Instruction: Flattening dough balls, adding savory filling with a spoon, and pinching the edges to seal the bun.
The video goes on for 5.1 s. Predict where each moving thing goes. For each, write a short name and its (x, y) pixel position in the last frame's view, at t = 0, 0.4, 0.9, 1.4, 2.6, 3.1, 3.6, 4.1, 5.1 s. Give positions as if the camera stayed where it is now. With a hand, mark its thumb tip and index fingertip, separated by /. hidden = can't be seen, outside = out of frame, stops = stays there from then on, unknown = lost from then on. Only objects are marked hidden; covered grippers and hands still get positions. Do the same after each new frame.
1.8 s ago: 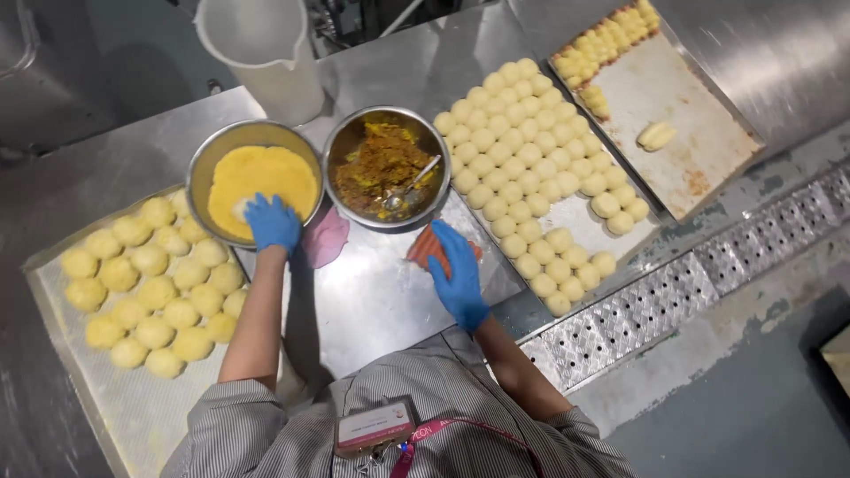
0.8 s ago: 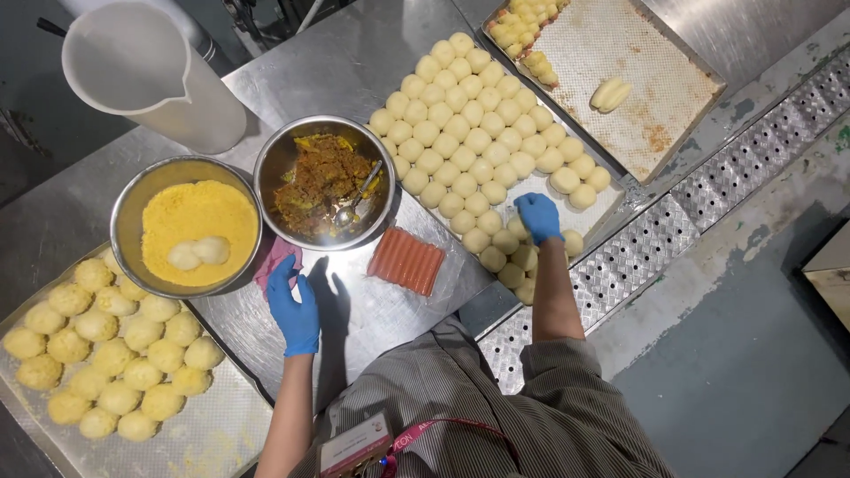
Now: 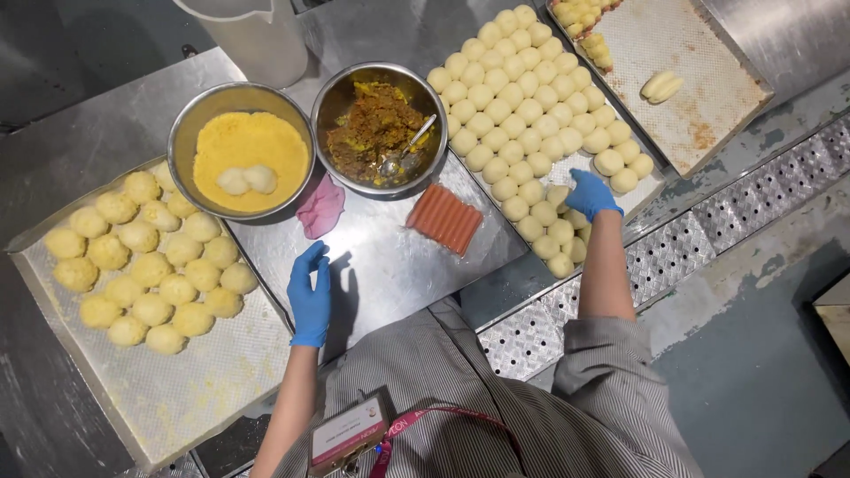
dough ball: (558, 197) (552, 182) (350, 278) (348, 279) (320, 274) (344, 281) (341, 277) (335, 266) (340, 297)
left hand: (325, 264)/(320, 247) (294, 283)/(287, 268) (341, 291)/(337, 281) (356, 308)/(349, 277) (270, 185)/(267, 171) (355, 301)/(334, 267) (349, 314)/(335, 273) (357, 319)/(345, 282) (352, 305)/(337, 277)
right hand: (569, 189)/(569, 163) (541, 196)/(556, 182) (358, 280)/(365, 262) (373, 296)/(355, 277) unknown

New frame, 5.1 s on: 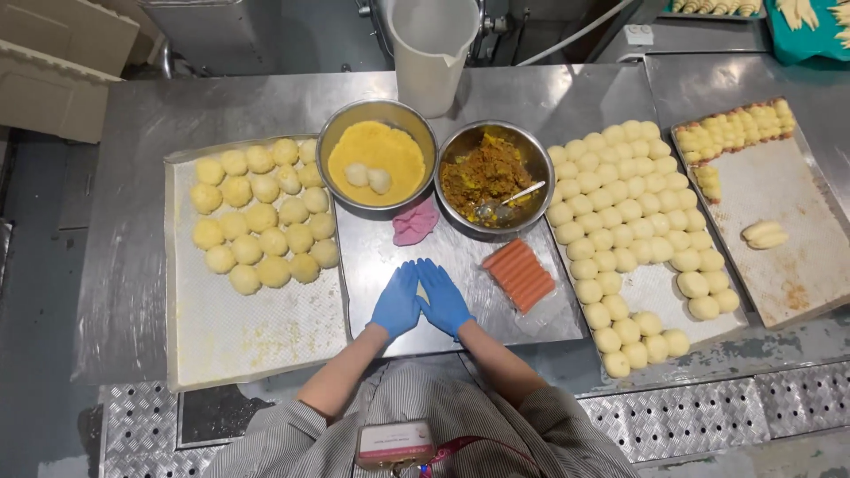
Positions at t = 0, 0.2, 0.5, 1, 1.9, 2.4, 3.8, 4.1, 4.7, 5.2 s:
dough ball: (420, 283) (414, 281) (413, 281) (418, 283) (409, 283) (419, 281) (434, 259) (439, 266) (461, 249) (450, 250)
left hand: (418, 299)/(415, 269) (414, 306)/(412, 275) (404, 323)/(405, 287) (410, 322)/(408, 303) (402, 278)/(398, 268) (407, 282)/(401, 277) (417, 236)/(414, 229) (432, 282)/(451, 240) (446, 240)/(460, 225) (424, 249)/(447, 236)
right hand: (418, 294)/(417, 263) (418, 302)/(416, 271) (417, 316)/(422, 282) (420, 323)/(413, 303) (407, 292)/(414, 256) (410, 316)/(419, 286) (451, 242)/(451, 228) (444, 249)/(450, 210) (479, 209)/(485, 199) (462, 223)/(468, 191)

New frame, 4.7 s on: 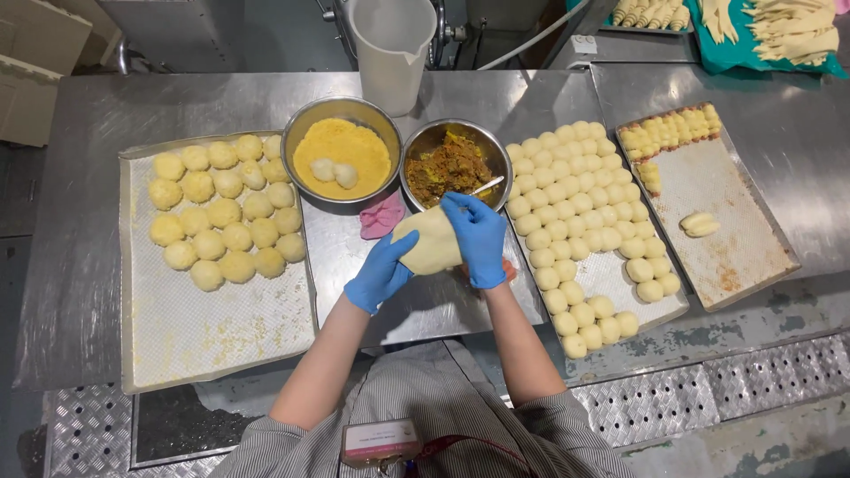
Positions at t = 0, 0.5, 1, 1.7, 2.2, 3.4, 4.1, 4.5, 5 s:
dough ball: (429, 242) (417, 249) (364, 250) (382, 231) (420, 210) (415, 210) (429, 164) (428, 171) (399, 198)
metal spoon: (479, 190) (479, 190) (463, 193) (454, 189) (445, 190) (462, 191) (450, 158) (439, 169) (459, 193)
left hand: (416, 236)/(430, 222) (396, 246)/(418, 234) (342, 257)/(361, 241) (367, 236)/(381, 225) (432, 219)/(431, 218) (412, 212)/(417, 200) (409, 156)/(427, 148) (407, 158)/(428, 152) (380, 187)/(396, 180)
right hand: (447, 205)/(452, 196) (432, 221)/(438, 190) (489, 182)/(491, 172) (463, 190)/(461, 185) (449, 202)/(438, 189) (466, 201)/(461, 199) (466, 187)/(463, 167) (461, 196)/(453, 175) (455, 206)/(453, 203)

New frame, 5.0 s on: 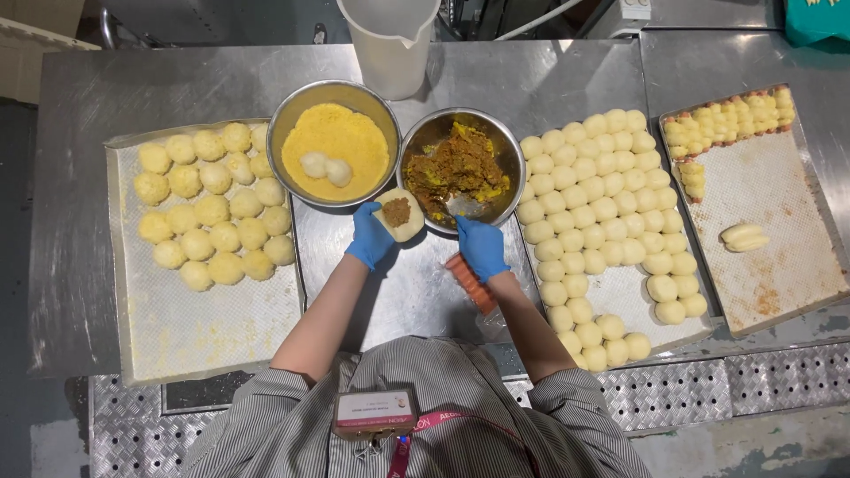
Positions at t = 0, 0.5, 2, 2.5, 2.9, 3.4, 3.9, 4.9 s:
dough ball: (398, 214) (395, 216) (413, 231) (421, 243) (420, 248) (415, 267) (429, 265) (554, 312)
metal spoon: (464, 208) (462, 212) (485, 193) stops
left hand: (377, 203)/(396, 193) (377, 204)/(398, 195) (407, 228)/(412, 207) (419, 239)/(417, 212) (419, 248)/(416, 214) (409, 255)/(419, 234) (418, 268)/(437, 258) (544, 298)/(552, 290)
right hand: (459, 225)/(457, 221) (467, 225)/(463, 217) (450, 244)/(450, 229) (441, 243)/(443, 228) (436, 247)/(438, 226) (432, 266)/(432, 237) (446, 272)/(447, 257) (569, 329)/(578, 315)

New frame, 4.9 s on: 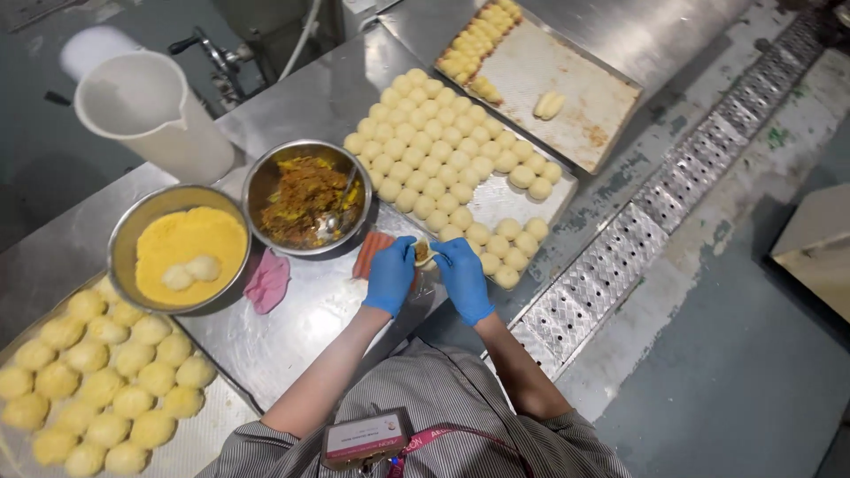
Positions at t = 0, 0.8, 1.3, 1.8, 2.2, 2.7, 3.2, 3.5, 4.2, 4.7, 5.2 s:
dough ball: (422, 252) (439, 250) (374, 253) (298, 268) (279, 278) (278, 301) (245, 293) (249, 308) (254, 290) (225, 285) (205, 301)
left hand: (411, 248)/(413, 238) (428, 248)/(427, 245) (369, 258)/(366, 242) (309, 269)/(278, 242) (300, 269)/(278, 243) (273, 257)/(298, 255) (234, 271)/(265, 262) (230, 265)/(272, 268) (241, 267)/(264, 251) (209, 281)/(225, 255) (205, 289)/(203, 267)
right hand: (438, 257)/(435, 241) (451, 257)/(455, 234) (385, 263)/(383, 254) (319, 264)/(322, 255) (316, 268)/(303, 250) (294, 289)/(274, 276) (267, 294)/(240, 285) (273, 305)/(230, 289) (274, 282)/(240, 273) (268, 298)/(238, 259) (269, 297)/(240, 298)

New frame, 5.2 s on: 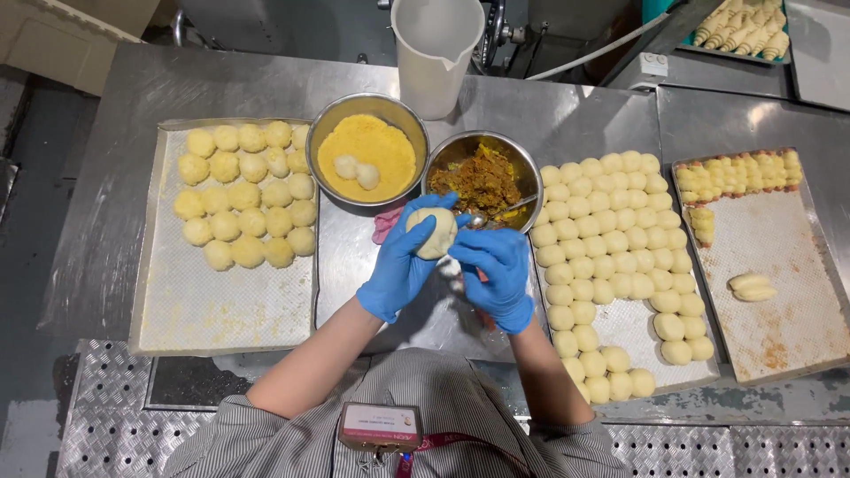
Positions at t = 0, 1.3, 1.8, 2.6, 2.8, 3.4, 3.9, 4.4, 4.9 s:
dough ball: (432, 232) (397, 153) (423, 166) (404, 142) stops
dough ball: (641, 287) (641, 287) (641, 287) (504, 254) (400, 287) (386, 281) (385, 276) (383, 273) (387, 294)
left hand: (424, 216)/(430, 196) (382, 165)/(385, 141) (418, 177)/(417, 156) (412, 261)/(411, 244) (395, 278)/(396, 266) (383, 300)/(384, 277) (378, 289)/(380, 256) (379, 319)/(379, 275) (384, 356)/(383, 321)
right hand: (457, 260)/(447, 247) (560, 313)/(575, 297) (677, 328)/(677, 322) (502, 259)/(518, 245) (402, 287)/(412, 259) (404, 307)/(399, 282) (397, 284)/(379, 258) (403, 307)/(385, 274) (415, 356)/(398, 319)

